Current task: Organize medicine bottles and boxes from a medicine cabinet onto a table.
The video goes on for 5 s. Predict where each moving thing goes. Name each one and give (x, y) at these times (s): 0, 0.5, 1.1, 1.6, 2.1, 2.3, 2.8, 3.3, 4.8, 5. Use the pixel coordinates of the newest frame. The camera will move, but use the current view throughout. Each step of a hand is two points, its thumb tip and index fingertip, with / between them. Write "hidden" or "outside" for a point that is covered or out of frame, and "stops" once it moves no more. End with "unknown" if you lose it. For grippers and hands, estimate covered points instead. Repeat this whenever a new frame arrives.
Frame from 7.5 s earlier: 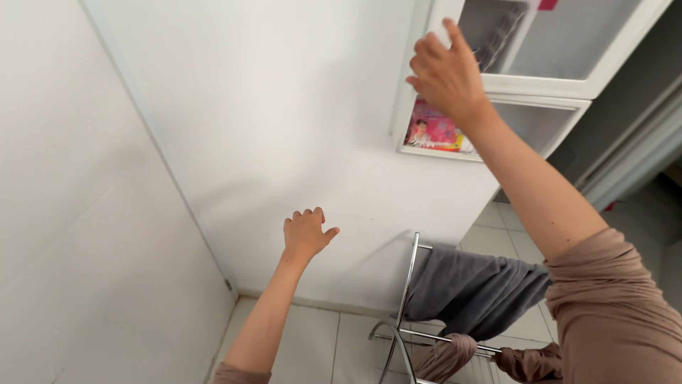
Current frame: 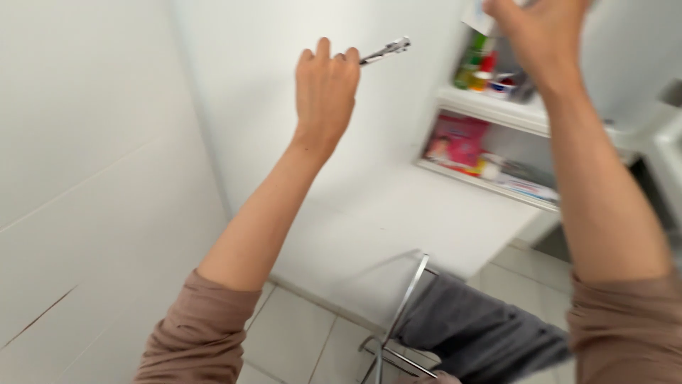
white medicine carton: hidden (296, 67) outside outside outside stops
silver pill blister strips: (384, 51) (196, 146) hidden hidden hidden outside outside outside stops
left hand: (333, 74)/(343, 76) (160, 190)/(171, 188) outside outside outside outside outside outside outside outside

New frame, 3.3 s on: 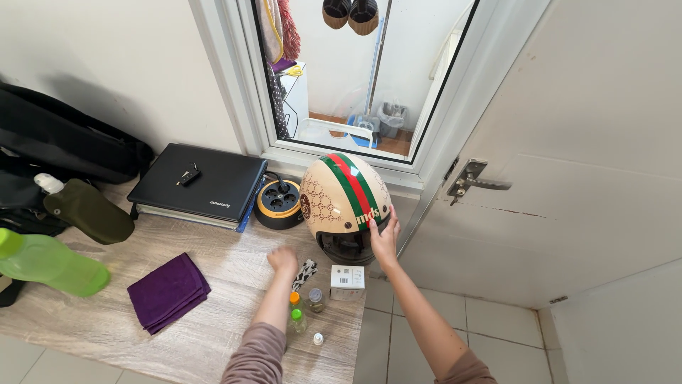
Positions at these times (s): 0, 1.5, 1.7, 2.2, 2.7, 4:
beige helmet with red and green stripes: (346, 203) (334, 192) (333, 196) (332, 197) hidden hidden
left hand: (291, 250)/(290, 248) (354, 218)/(316, 184) (349, 221)/(312, 186) (430, 216)/(420, 171) (634, 331)/(661, 285) unknown
right hand: (371, 220)/(393, 203) (380, 182)/(383, 177) (380, 192)/(388, 182) (452, 251)/(469, 235) outside unknown

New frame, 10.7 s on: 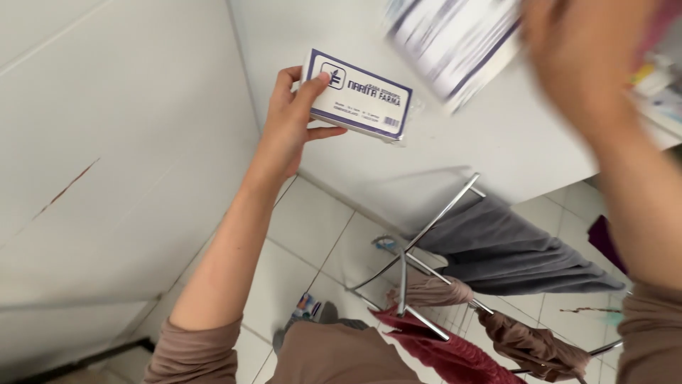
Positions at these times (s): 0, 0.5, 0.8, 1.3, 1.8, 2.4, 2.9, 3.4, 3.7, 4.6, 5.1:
flat white gauze box with blue border: (358, 95) (246, 223) (214, 262) (210, 278) (233, 229) (268, 213) (294, 210) (297, 216) (301, 227) (318, 243) (318, 241)
plastic-wrapped white gauze packet: (456, 43) (271, 194) (235, 243) (207, 266) (226, 224) (259, 208) (288, 204) (291, 209) (304, 221) (316, 235) (315, 234)
blue and orange plaster pack: (307, 309) (307, 309) (307, 309) (307, 309) (307, 309) (307, 309) (307, 309) (319, 306) (286, 226) (308, 212) (307, 212)
light blue cartoon plaster pack: (384, 244) (384, 244) (384, 244) (384, 244) (384, 244) (384, 244) (384, 244) (384, 244) (384, 244) (398, 233) (365, 215)
left hand: (324, 73)/(318, 73) (216, 194)/(234, 175) (221, 262)/(207, 233) (198, 280)/(179, 268) (221, 237)/(206, 233) (255, 217)/(241, 211) (282, 211)/(271, 204) (286, 215)/(275, 210) (294, 223)/(281, 211) (308, 234)/(303, 230) (307, 233)/(302, 229)
right hand: (546, 4)/(554, 19) (308, 171)/(314, 165) (263, 223)/(266, 216) (273, 224)/(275, 215) (296, 213)/(297, 210) (325, 278)/(309, 269) (323, 311)/(304, 292) (324, 303)/(320, 299) (319, 263)/(319, 262) (386, 235)/(394, 228) (358, 232)/(359, 218)

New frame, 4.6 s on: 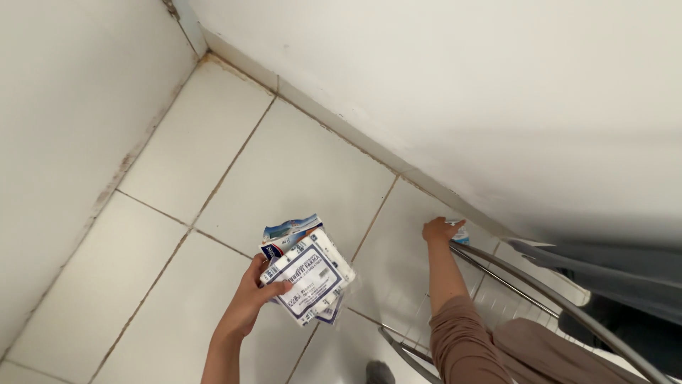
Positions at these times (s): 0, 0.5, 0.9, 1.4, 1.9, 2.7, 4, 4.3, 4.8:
flat white gauze box with blue border: (314, 299) (314, 290) (302, 290) (232, 357) outside hidden hidden outside hidden
plastic-wrapped white gauze packet: (308, 277) (307, 270) (290, 268) (201, 353) outside hidden hidden hidden hidden
blue and orange plaster pack: (290, 236) (288, 230) (257, 228) (108, 362) hidden hidden hidden hidden hidden
light blue cartoon plaster pack: (456, 229) (405, 200) (337, 237) (315, 288) hidden hidden hidden hidden hidden
left hand: (289, 284)/(280, 257) (288, 277)/(279, 250) (267, 282)/(259, 253) (184, 373)/(172, 346) outside unknown
right hand: (430, 224)/(445, 212) (385, 224)/(389, 198) (344, 251)/(353, 232) (335, 287)/(333, 289) outside unknown

